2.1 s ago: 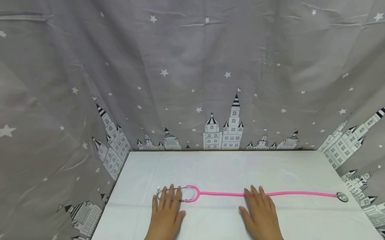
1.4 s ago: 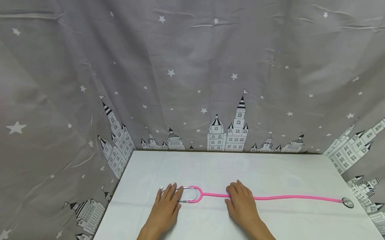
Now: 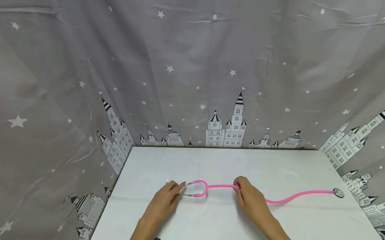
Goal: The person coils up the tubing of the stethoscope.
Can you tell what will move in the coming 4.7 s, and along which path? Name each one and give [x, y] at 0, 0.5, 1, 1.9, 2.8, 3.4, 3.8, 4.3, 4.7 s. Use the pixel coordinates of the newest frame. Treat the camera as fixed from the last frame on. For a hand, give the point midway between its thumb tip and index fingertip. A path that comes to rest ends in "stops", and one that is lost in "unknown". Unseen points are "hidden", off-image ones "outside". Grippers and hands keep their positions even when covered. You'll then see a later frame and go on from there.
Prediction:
pink stethoscope: [226, 186] [230, 187] [229, 184] [224, 207] [228, 216] [229, 213] [220, 198] [209, 189] [211, 194]
left hand: [176, 189] [181, 194] [185, 194] [199, 205] [207, 214] [207, 213] [197, 201] [191, 190] [194, 195]
right hand: [227, 186] [231, 188] [223, 184] [208, 192] [222, 190] [235, 186] [232, 196] [219, 221] [217, 224]

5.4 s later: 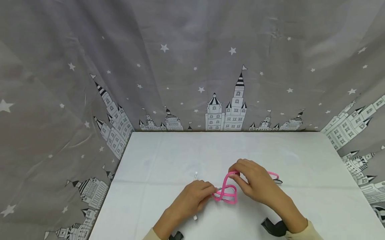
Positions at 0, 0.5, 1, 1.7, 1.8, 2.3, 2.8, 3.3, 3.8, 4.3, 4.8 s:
pink stethoscope: [224, 193] [229, 197] [233, 197] [233, 203] [233, 203] [230, 193] [212, 173] [211, 172] [208, 176] [231, 198] [242, 211]
left hand: [207, 194] [214, 199] [220, 198] [219, 205] [219, 205] [213, 193] [197, 171] [198, 170] [196, 173] [215, 197] [228, 211]
right hand: [222, 176] [223, 172] [222, 175] [243, 161] [246, 160] [244, 175] [228, 214] [217, 233] [227, 216] [237, 177] [236, 174]

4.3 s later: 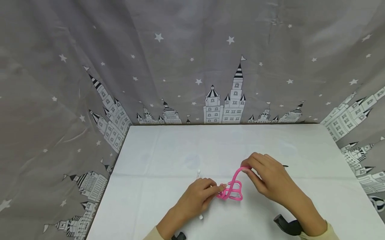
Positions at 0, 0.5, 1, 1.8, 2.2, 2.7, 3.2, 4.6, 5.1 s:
pink stethoscope: [229, 191] [239, 204] [238, 206] [230, 198] [213, 168] [207, 168] [228, 193] [224, 192] [218, 180]
left hand: [213, 190] [226, 203] [226, 203] [218, 196] [202, 167] [196, 166] [215, 189] [216, 189] [207, 176]
right hand: [234, 170] [234, 168] [232, 171] [246, 169] [226, 199] [228, 211] [233, 176] [234, 189] [220, 200]

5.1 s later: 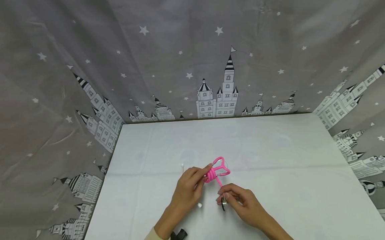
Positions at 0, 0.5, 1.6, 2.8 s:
pink stethoscope: [212, 175] [214, 177] [214, 178] [218, 180]
left hand: [201, 171] [203, 173] [202, 174] [205, 179]
right hand: [215, 194] [216, 190] [218, 181] [223, 178]

